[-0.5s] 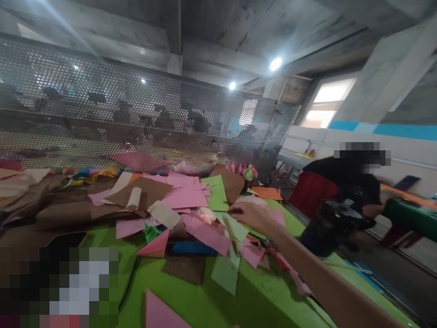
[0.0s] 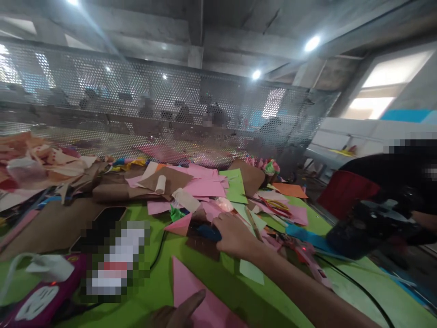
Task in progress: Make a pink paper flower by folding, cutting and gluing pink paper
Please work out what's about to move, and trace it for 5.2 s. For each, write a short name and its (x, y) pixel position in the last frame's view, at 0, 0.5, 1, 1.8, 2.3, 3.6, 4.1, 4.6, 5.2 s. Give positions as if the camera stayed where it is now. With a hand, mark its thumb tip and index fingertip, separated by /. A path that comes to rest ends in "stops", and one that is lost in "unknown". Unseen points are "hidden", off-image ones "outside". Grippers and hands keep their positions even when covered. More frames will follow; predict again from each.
pink paper sheet: hidden hidden (208, 317) (207, 310) (210, 312) (201, 309) (199, 310) (207, 312) (207, 313)
blue utility knife: (207, 232) (226, 235) (269, 274) outside outside outside outside outside outside
right hand: (220, 242)/(213, 229) (235, 241)/(227, 230) (282, 286)/(263, 264) outside/(281, 316) outside/(279, 316) outside/(282, 327) outside outside outside

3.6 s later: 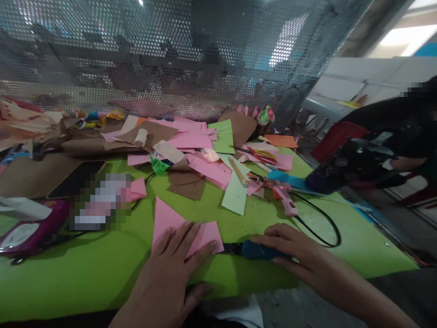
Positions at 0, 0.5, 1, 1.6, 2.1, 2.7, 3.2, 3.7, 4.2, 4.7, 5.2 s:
pink paper sheet: (181, 232) (180, 233) (185, 233) (185, 234) (184, 235) (184, 236) (183, 234) (183, 234) (177, 230) (175, 233) (168, 222)
blue utility knife: (261, 250) (249, 260) (239, 266) (230, 268) (218, 271) (207, 273) (197, 290) (227, 183) (222, 163) stops
small folded pink paper triangle: (137, 190) (137, 190) (137, 190) (137, 190) (137, 190) (137, 190) (137, 190) (137, 190) (137, 190) (143, 182) (179, 159)
pink paper strip: hidden hidden hidden hidden hidden hidden (208, 238) (203, 242) (193, 233) (195, 227) (185, 213)
left hand: (204, 280)/(217, 243) (206, 280)/(217, 242) (187, 256)/(205, 234) (183, 253)/(199, 232) (174, 243)/(194, 230) (173, 242)/(193, 230) (174, 243)/(193, 231) (181, 244)/(190, 219) (175, 230)/(170, 234) (170, 233)/(172, 235) (167, 222)/(158, 227)
right hand: (272, 255)/(250, 240) (267, 266)/(245, 250) (257, 273)/(234, 255) (252, 278)/(227, 259) (240, 280)/(216, 260) (228, 281)/(203, 261) (226, 292)/(193, 276) (233, 186)/(221, 172) (185, 169)/(176, 159) (152, 182)/(145, 173) (185, 166)/(174, 145)

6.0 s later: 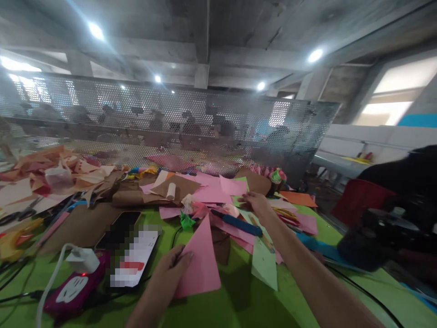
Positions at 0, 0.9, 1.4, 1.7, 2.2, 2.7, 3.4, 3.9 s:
pink paper sheet: (199, 264) (230, 251) (230, 242) (227, 240) (234, 240) (227, 279) outside (229, 318)
pink paper strip: (234, 186) (240, 208) stops
left hand: (196, 252)/(194, 258) (224, 223)/(221, 227) (226, 237)/(224, 243) (222, 236)/(221, 237) (223, 245)/(225, 231) (219, 284)/(211, 262) outside (203, 314)/(196, 287)
right hand: (241, 193)/(241, 189) (237, 244)/(246, 247) (242, 231)/(245, 237) (241, 231)/(250, 242) (247, 227)/(256, 241) (269, 315)/(239, 274) outside (252, 308)/(254, 320)

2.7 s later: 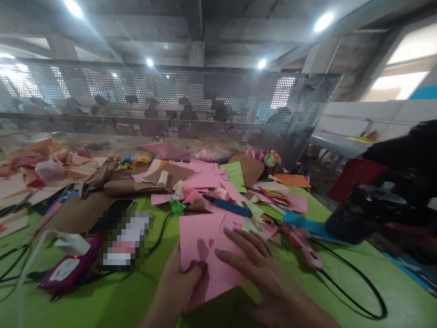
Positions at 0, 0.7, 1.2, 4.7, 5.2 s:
pink paper sheet: (210, 255) (214, 299) (212, 288) stops
left hand: (202, 259)/(197, 241) outside/(213, 320) (188, 285)/(183, 263) unknown
right hand: (248, 283)/(220, 250) (243, 327)/(228, 323) (234, 279)/(237, 289) (237, 275)/(227, 267) (238, 275)/(227, 269)

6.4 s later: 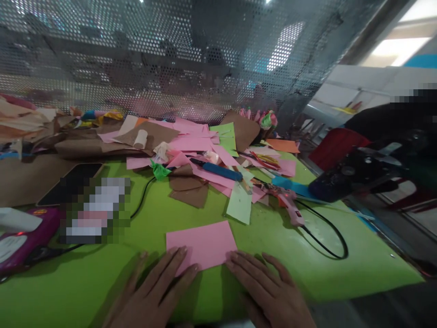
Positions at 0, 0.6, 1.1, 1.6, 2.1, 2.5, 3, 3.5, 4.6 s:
pink paper sheet: (202, 246) (201, 247) (212, 250) (216, 254) (217, 255) (207, 268) (205, 280) (202, 274) (192, 252)
left hand: (189, 309)/(198, 266) (155, 298)/(173, 271) (195, 258)/(205, 229) (198, 268)/(209, 230) (188, 266)/(210, 250) (178, 274)/(193, 296) (154, 278)/(186, 272) (152, 307)/(187, 279) unknown
right hand: (246, 288)/(226, 263) (244, 287)/(224, 262) (241, 289)/(226, 267) (243, 280)/(236, 247) (248, 275)/(240, 235) (263, 281)/(228, 255) (257, 297)/(238, 300) (237, 275)/(214, 271) (223, 249)/(210, 246)

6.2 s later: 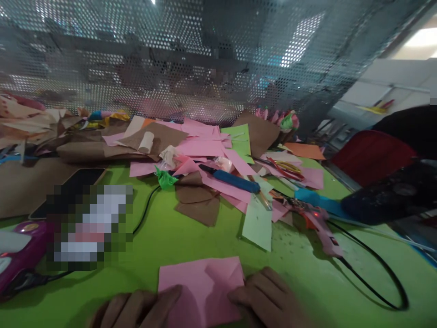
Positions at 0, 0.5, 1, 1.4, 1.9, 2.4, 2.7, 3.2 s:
pink paper sheet: (203, 290) (212, 291) (211, 296) (220, 284) (211, 298) (205, 305) (205, 306) outside
right hand: (244, 296)/(233, 302) (248, 301)/(235, 303) (246, 310)/(237, 310) (257, 318)/(259, 256) (249, 295)/(239, 262) (231, 276)/(231, 268) (233, 276)/(233, 265) (212, 297)/(219, 294)

